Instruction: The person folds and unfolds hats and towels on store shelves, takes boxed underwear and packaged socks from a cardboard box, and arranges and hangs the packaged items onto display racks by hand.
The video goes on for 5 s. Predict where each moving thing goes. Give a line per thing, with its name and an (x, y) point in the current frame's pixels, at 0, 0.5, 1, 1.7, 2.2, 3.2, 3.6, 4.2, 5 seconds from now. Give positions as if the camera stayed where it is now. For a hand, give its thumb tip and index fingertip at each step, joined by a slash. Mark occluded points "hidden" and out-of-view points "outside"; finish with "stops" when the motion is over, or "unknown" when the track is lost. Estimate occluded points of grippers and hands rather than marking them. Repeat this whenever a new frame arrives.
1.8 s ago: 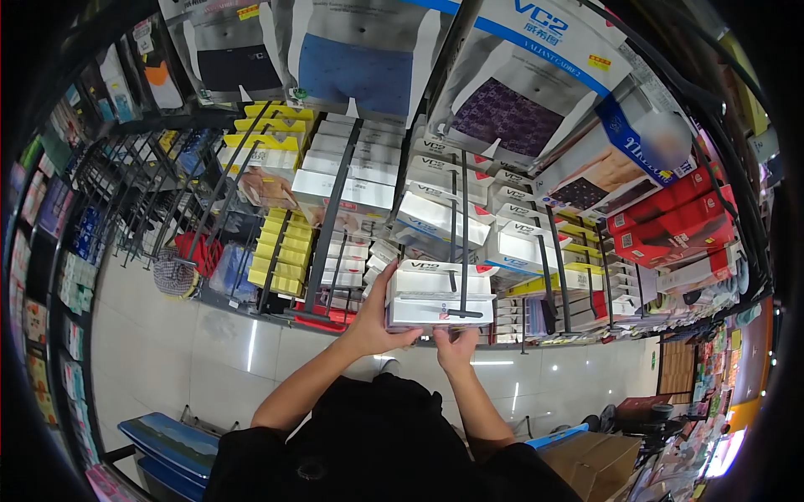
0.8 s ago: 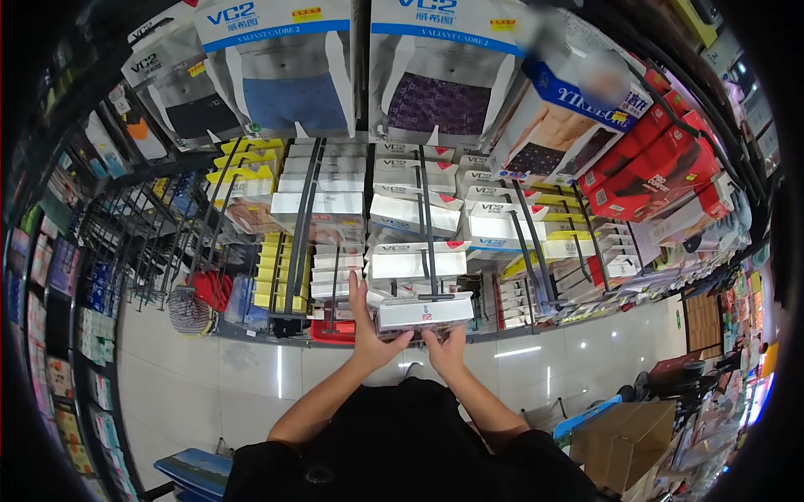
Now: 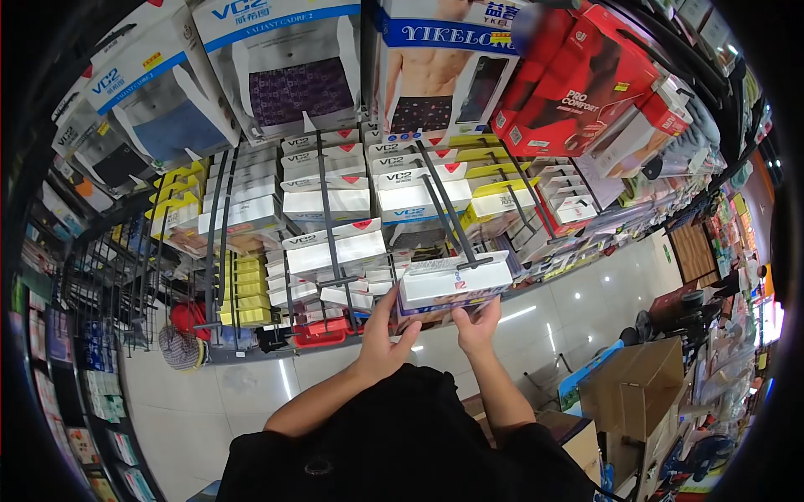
Yikelong underwear box with blue band: (454, 289) (434, 255) (422, 227) (424, 248) stops
white VC2 underwear box: (335, 250) (333, 243) (326, 212) hidden hidden hidden hidden hidden hidden
grey VC2 underwear boxes showing dark briefs: hidden hidden hidden hidden hidden (680, 364) (634, 366) (644, 368) (688, 331)
left hand: (415, 325)/(395, 287) (370, 295)/(362, 262) (353, 266)/(351, 225) (418, 357)/(445, 359) (528, 366)/(528, 373) (632, 323)/(632, 321) (632, 310)/(629, 312) (631, 316)/(628, 315) (671, 323)/(670, 317)
right hand: (453, 308)/(476, 276) (442, 267)/(457, 249) (431, 246)/(463, 225) (407, 396)/(420, 361) (533, 384)/(537, 379) (678, 377)/(675, 379) (637, 373)/(632, 383) (646, 372)/(640, 380) (690, 339)/(689, 337)

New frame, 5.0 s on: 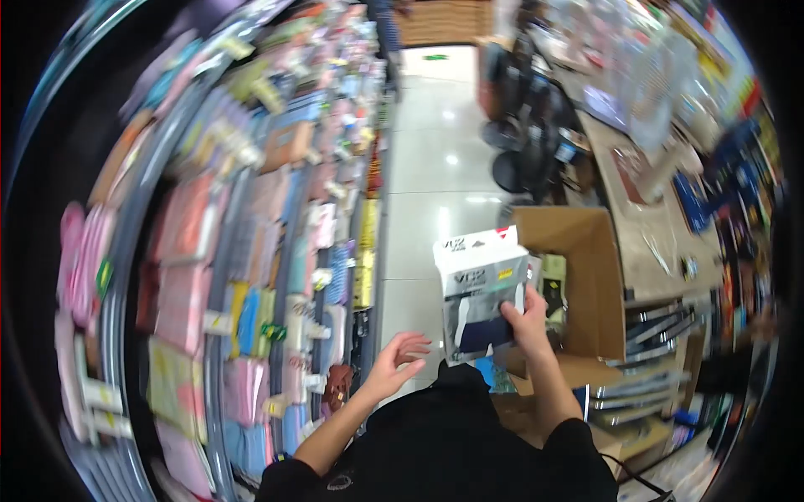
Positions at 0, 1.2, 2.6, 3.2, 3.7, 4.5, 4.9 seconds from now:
grey VC2 underwear boxes showing dark briefs: (482, 295) outside hidden hidden hidden hidden hidden
beige sock pack with red sticker: hidden hidden hidden (531, 292) (531, 292) (525, 268) (524, 267)
left hand: (421, 364)/(418, 339) outside outside (294, 451)/(322, 437) (385, 384)/(392, 387) (418, 347)/(423, 351) (421, 345)/(425, 347)
right hand: (500, 306)/(503, 285) outside (326, 487)/(325, 482) (340, 444)/(326, 425) (562, 292)/(565, 292) (514, 289)/(527, 281) (515, 288)/(532, 279)

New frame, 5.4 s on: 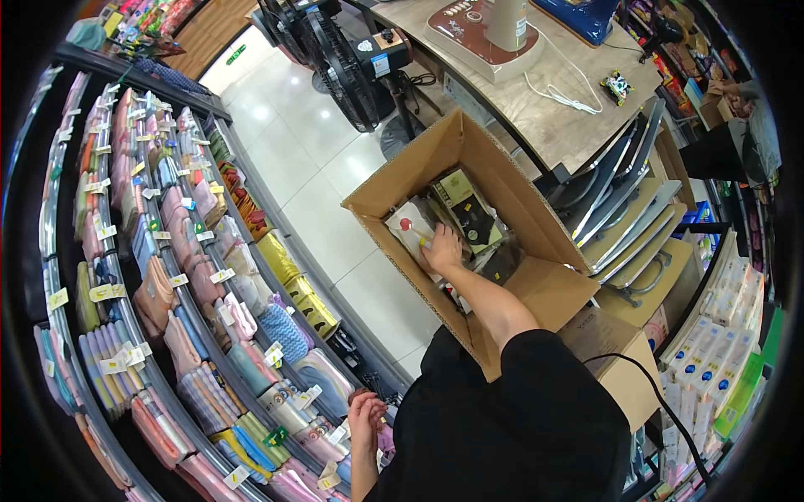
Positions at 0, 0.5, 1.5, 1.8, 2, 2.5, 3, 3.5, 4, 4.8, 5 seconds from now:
beige sock pack with red sticker: (413, 232) (409, 236) (430, 252) (430, 252) (430, 252) (430, 252) hidden hidden hidden hidden hidden
white sock pack with yellow-green label: hidden hidden (452, 225) (448, 222) (460, 223) (341, 477) outside outside outside outside outside
left hand: (368, 399)/(373, 396) (389, 397)/(388, 392) (403, 409)/(399, 402) (401, 418)/(396, 411) (399, 424)/(396, 418) (357, 490)/(350, 468) outside outside outside outside outside
right hand: (424, 249)/(439, 227) (428, 263)/(424, 237) (457, 238)/(464, 232) (458, 243)/(463, 240) (463, 227)/(464, 213) (380, 482)/(369, 484) outside outside outside outside outside

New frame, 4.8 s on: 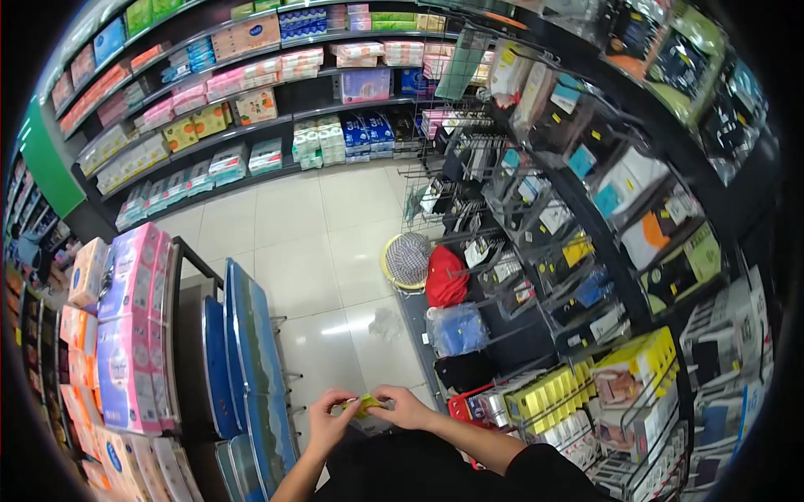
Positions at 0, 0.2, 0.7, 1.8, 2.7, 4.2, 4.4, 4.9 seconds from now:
white sock pack with yellow-green label: (364, 409) (347, 363) (308, 243) (368, 165) (440, 173) (507, 169) stops
left hand: (356, 404)/(352, 400) (334, 350)/(332, 348) (300, 225)/(297, 225) (354, 144)/(357, 143) (361, 155)/(365, 155) (395, 160)/(398, 178) (391, 168)/(391, 191) (363, 237)/(358, 260)
right hand: (369, 411)/(369, 402) (349, 360)/(351, 353) (306, 236)/(310, 232) (376, 153)/(380, 153) (450, 161)/(455, 161) (370, 156)/(392, 149) (351, 184)/(377, 179) (332, 240)/(352, 246)

